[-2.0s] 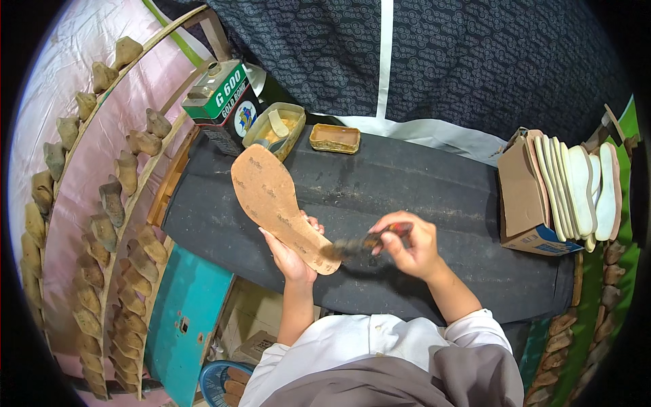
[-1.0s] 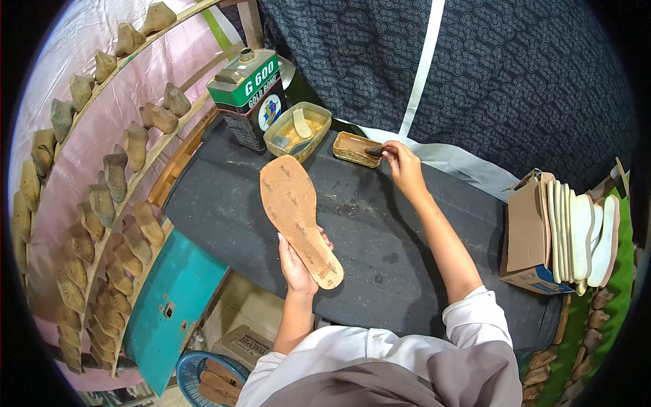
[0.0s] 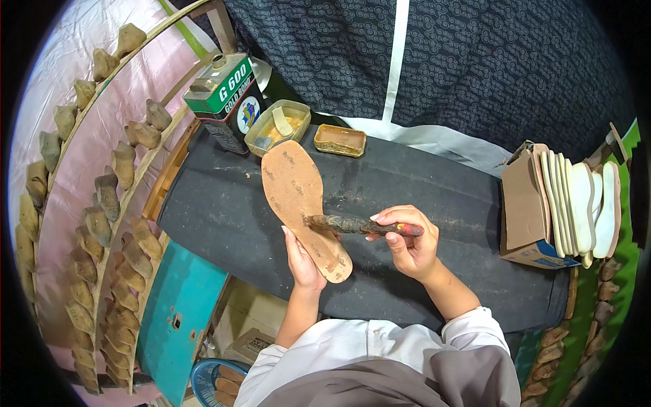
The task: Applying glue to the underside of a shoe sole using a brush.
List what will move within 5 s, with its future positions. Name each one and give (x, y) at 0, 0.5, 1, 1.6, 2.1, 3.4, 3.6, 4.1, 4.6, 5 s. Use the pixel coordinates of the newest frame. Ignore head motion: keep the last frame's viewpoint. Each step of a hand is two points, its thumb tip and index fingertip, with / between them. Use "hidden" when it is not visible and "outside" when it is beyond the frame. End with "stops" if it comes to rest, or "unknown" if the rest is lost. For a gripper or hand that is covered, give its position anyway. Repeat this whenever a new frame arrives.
tan shoe sole with dark printed logos: (302, 212) (297, 210) (289, 211) (287, 216) (291, 213) (286, 217) stops
glue brush with red handle: (362, 225) (380, 261) (381, 278) (392, 261) (392, 254) (376, 292) (371, 287) (387, 272) (381, 283) (381, 280)
left hand: (281, 230)/(308, 213) (276, 227)/(308, 208) (268, 229)/(299, 208) (265, 234)/(297, 211) (272, 235)/(303, 211) (268, 234)/(298, 211) stops
right hand: (385, 235)/(382, 218) (392, 269)/(394, 257) (389, 288)/(395, 274) (399, 281)/(405, 267) (395, 276)/(403, 260) (396, 315)/(387, 309) (394, 314)/(386, 307) (405, 297)/(401, 292) (401, 303)/(395, 298) (400, 300)/(394, 296)

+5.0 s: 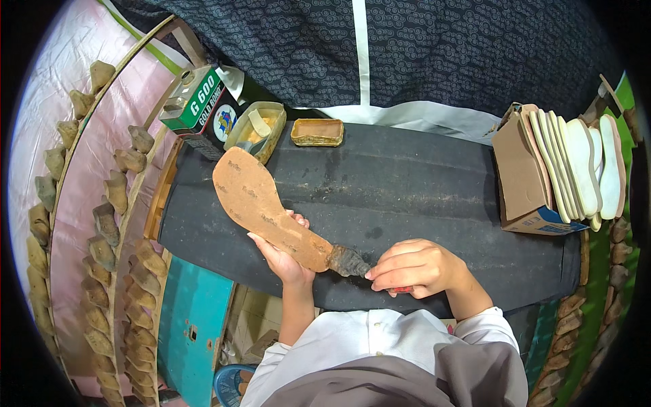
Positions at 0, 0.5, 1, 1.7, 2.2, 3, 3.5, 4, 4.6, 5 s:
tan shoe sole with dark printed logos: (265, 214) (267, 213) (266, 217) (264, 217) (265, 217) (289, 206) (277, 206) (261, 201) (253, 209) (241, 214)
glue brush with red handle: (365, 270) (365, 273) (372, 255) (372, 260) (375, 250) (353, 244) (341, 270) (324, 252) (336, 129) (333, 134)
left hand: (249, 235)/(277, 209) (251, 235)/(275, 208) (246, 240)/(273, 211) (245, 240)/(274, 211) (244, 241)/(272, 211) (266, 230)/(293, 206) (256, 229)/(291, 211) (237, 223)/(272, 206) (228, 227)/(265, 214) (220, 233)/(254, 219)
right hand: (389, 288)/(379, 286) (391, 287)/(378, 287) (395, 282)/(386, 279) (398, 278)/(387, 276) (395, 277)/(385, 273) (376, 273)/(368, 265) (363, 296)/(351, 290) (344, 275)/(332, 264) (342, 136)/(333, 128) (338, 144)/(332, 135)

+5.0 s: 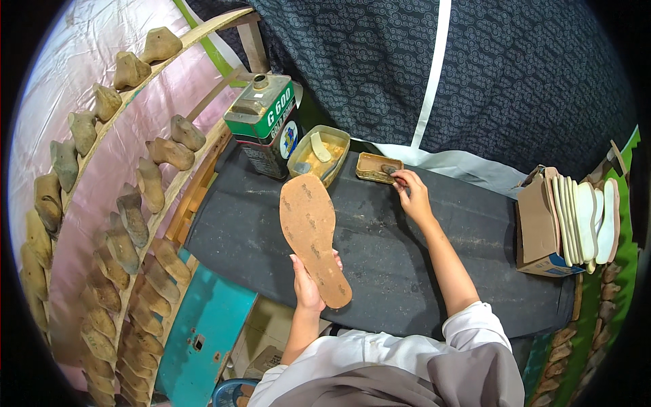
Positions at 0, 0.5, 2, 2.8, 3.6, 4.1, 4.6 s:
tan shoe sole with dark printed logos: (313, 240) hidden (304, 344) outside outside outside outside
glue brush with red handle: (395, 174) (394, 181) (379, 174) stops
right hand: (399, 184)/(396, 176) (393, 195)/(398, 176) (362, 362)/(349, 334) outside (294, 401)/(278, 401) (289, 396)/(284, 396) (293, 401)/(279, 397)

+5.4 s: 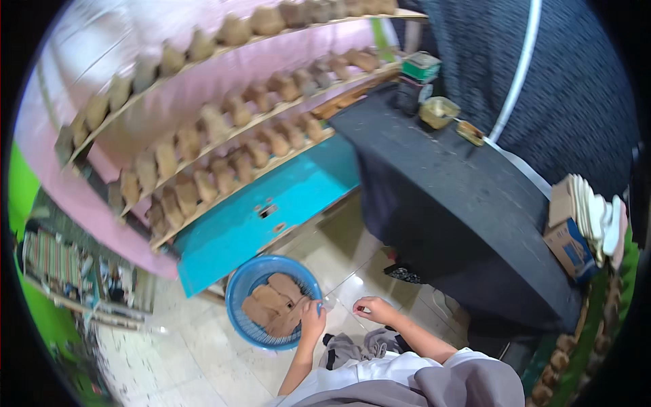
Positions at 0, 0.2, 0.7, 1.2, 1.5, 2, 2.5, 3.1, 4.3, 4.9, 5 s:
plain tan shoe sole with white face: hidden hidden (593, 214) (593, 214) (594, 213) (598, 211) (514, 204) (463, 161) (460, 148) (452, 152) (454, 151)
left hand: (325, 309)/(323, 302) (362, 287)/(363, 282) (503, 274)/(503, 278) (536, 246)/(536, 252) (538, 234)/(538, 240) (529, 233)/(530, 238) (513, 209)/(510, 206) (460, 162)/(466, 166) (454, 150)/(465, 159) (444, 152)/(455, 160) (444, 151)/(458, 160)
right hand: (357, 312)/(357, 310) (405, 308)/(405, 305) (526, 296)/(527, 294) (588, 242)/(593, 237) (588, 236)/(593, 233) (596, 245)/(596, 243) (526, 237)/(522, 233) (480, 183)/(483, 176) (475, 165)/(484, 159) (475, 145)/(484, 133) (475, 144)/(481, 134)

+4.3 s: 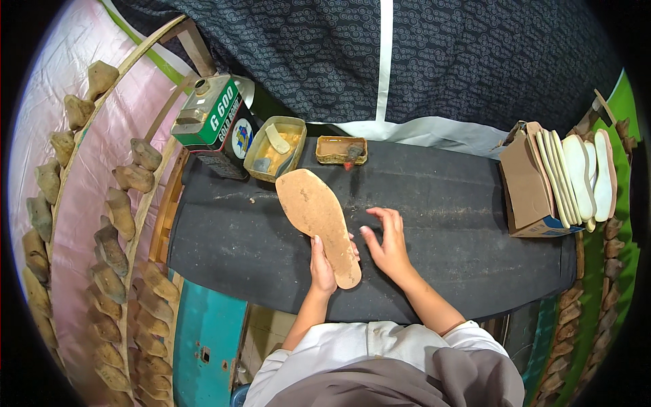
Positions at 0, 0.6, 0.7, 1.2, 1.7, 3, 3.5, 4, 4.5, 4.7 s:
glue brush with red handle: (352, 157) (352, 157) (352, 160) (358, 153) (341, 166) (334, 230) (358, 229) (380, 217) (374, 216) (369, 222)
plain tan shoe sole with white face: (321, 225) (315, 235) (315, 236) (303, 239) (311, 236) (317, 241) (328, 240) (319, 236) stops
left hand: (315, 236)/(341, 230) (303, 248)/(326, 235) (301, 248)/(330, 237) (286, 252)/(324, 242) (296, 253)/(333, 244) (302, 260)/(327, 240) (309, 258)/(340, 243) (303, 256)/(336, 244) (294, 255)/(333, 244) (301, 254)/(331, 242)
right hand: (361, 235)/(371, 212) (347, 183)/(352, 155) (346, 174)/(348, 152) (360, 156)/(355, 147) (350, 183)/(343, 171) (356, 262)/(343, 251) (369, 261)/(364, 251) (378, 244)/(380, 234) (379, 240)/(377, 232) (373, 253)/(371, 243)

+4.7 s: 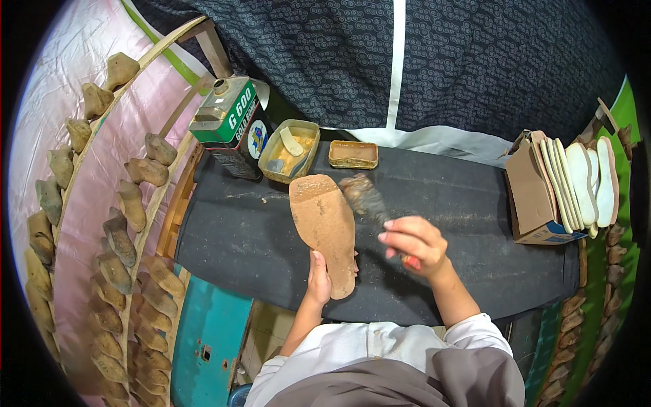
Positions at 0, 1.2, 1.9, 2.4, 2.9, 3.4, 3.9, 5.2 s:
glue brush with red handle: (380, 219) (391, 218) (386, 224) (379, 226) (385, 217) (379, 226) (372, 236) (363, 253)
plain tan shoe sole with white face: (327, 232) (324, 229) (326, 230) (322, 229) (320, 229) (321, 230) (314, 229) (298, 226)
left hand: (312, 251)/(342, 241) (305, 249)/(340, 242) (310, 249)/(337, 237) (305, 250)/(332, 236) (304, 250)/(336, 239) (302, 251)/(338, 240) (295, 249)/(334, 239) (281, 246)/(309, 223)
right hand: (384, 250)/(382, 239) (388, 245)/(391, 233) (383, 254)/(386, 241) (379, 252)/(380, 240) (382, 246)/(386, 231) (380, 258)/(384, 241) (376, 269)/(379, 253) (370, 280)/(366, 268)

